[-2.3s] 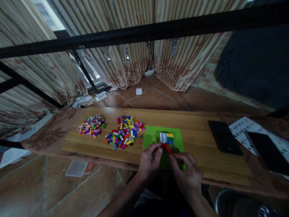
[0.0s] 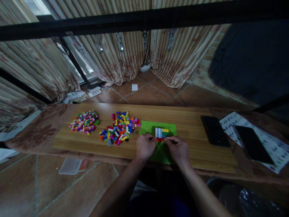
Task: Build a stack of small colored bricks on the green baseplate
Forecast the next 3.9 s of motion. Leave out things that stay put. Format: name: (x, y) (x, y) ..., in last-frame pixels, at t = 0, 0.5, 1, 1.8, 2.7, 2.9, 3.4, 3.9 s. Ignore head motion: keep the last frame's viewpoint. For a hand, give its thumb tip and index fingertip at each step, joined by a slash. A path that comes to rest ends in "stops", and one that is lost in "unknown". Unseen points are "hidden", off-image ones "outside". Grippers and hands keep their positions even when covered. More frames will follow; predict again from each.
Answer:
left hand: (154, 138)/(156, 142) (148, 138)/(150, 144) (124, 154)/(128, 154) (116, 153)/(116, 145) (118, 150)/(119, 143) (118, 149)/(118, 143) (118, 148)/(117, 142) (118, 149)/(120, 144)
right hand: (166, 138)/(165, 139) (181, 138)/(179, 137) (139, 153)/(137, 153) (121, 140)/(120, 139) (121, 141)/(118, 142) (122, 141)/(119, 142) (120, 144)/(116, 141) (122, 143)/(120, 144)

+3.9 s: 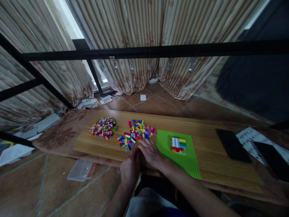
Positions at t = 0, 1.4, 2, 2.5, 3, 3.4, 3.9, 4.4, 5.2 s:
long red brick: hidden (170, 157) (176, 149) (178, 149) stops
left hand: (137, 155)/(138, 150) (170, 152)/(169, 150) (174, 149)/(174, 150) (175, 148)/(175, 150) (175, 148)/(176, 149) (174, 148)/(176, 148) (170, 147)/(172, 143) (176, 158)/(172, 143) (177, 158)/(174, 143)
right hand: (140, 150)/(138, 150) (174, 160)/(171, 159) (184, 153)/(181, 150) (187, 151)/(185, 150) (186, 148)/(185, 148) (185, 147)/(185, 147) (202, 152)/(198, 149) (194, 151)/(193, 145) (190, 147)/(192, 142)

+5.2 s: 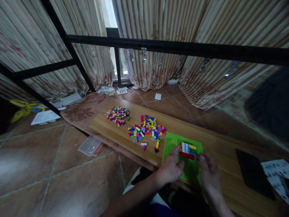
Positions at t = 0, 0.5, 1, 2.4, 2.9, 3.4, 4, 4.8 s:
gray brick: (135, 140) hidden hidden (196, 152) stops
left hand: (184, 163)/(185, 147) (138, 148)/(137, 142) (135, 140)/(134, 140) (185, 146)/(183, 141) (187, 147)/(184, 143) (190, 149)/(185, 144) (190, 150)/(184, 144) (184, 146)/(181, 141)
right hand: (202, 157)/(204, 152) (156, 158)/(153, 155) (152, 150)/(148, 150) (201, 153)/(200, 153) (200, 152)/(199, 152) (200, 153)/(198, 152) (198, 153)/(196, 153) unknown

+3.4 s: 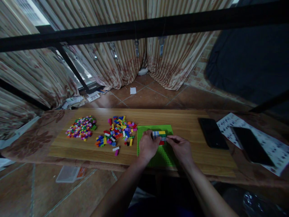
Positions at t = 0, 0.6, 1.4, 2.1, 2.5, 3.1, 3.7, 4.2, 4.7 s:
small purple brick: hidden hidden hidden hidden hidden hidden (129, 130) (141, 157) (162, 157)
left hand: (159, 137)/(155, 134) (159, 138)/(155, 134) (153, 137)/(151, 133) (149, 142)/(152, 133) (128, 159)/(132, 152) (117, 151)/(118, 145) (117, 150)/(118, 143) (138, 162)/(140, 153) (162, 161)/(163, 158)

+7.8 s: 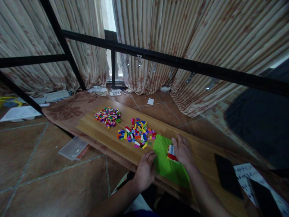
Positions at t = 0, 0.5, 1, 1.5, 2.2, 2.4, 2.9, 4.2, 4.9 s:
blue brick: hidden hidden hidden (146, 139) (169, 162) (169, 166) (170, 176) (177, 144) (175, 146)
left hand: (153, 166)/(159, 157) (152, 160)/(157, 153) (142, 152)/(147, 148) (142, 151)/(147, 149) (168, 163)/(169, 159) (170, 167)/(170, 165) (170, 169)/(172, 177) (172, 144)/(175, 144) (172, 143)/(173, 146)
right hand: (174, 140)/(176, 135) (166, 140)/(171, 136) (154, 141)/(152, 135) (146, 142)/(143, 136) (167, 167)/(169, 158) (168, 174)/(170, 163) (172, 181)/(169, 173) (180, 148)/(177, 144) (177, 148)/(174, 145)

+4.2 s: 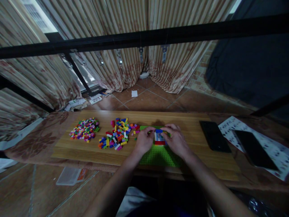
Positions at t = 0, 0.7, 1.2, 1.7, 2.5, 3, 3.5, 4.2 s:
left hand: (154, 132)/(157, 131) (155, 131)/(157, 133) (155, 132)/(157, 132) (154, 132)/(157, 132) (142, 129)/(146, 129) (109, 152)/(113, 152) (116, 154)/(118, 150) (117, 151)/(118, 145)
right hand: (162, 133)/(159, 130) (161, 134)/(158, 132) (160, 134)/(157, 132) (160, 134)/(157, 133) (158, 134)/(159, 134) (158, 127)/(158, 127) (125, 146)/(122, 143) (128, 146)/(126, 147)

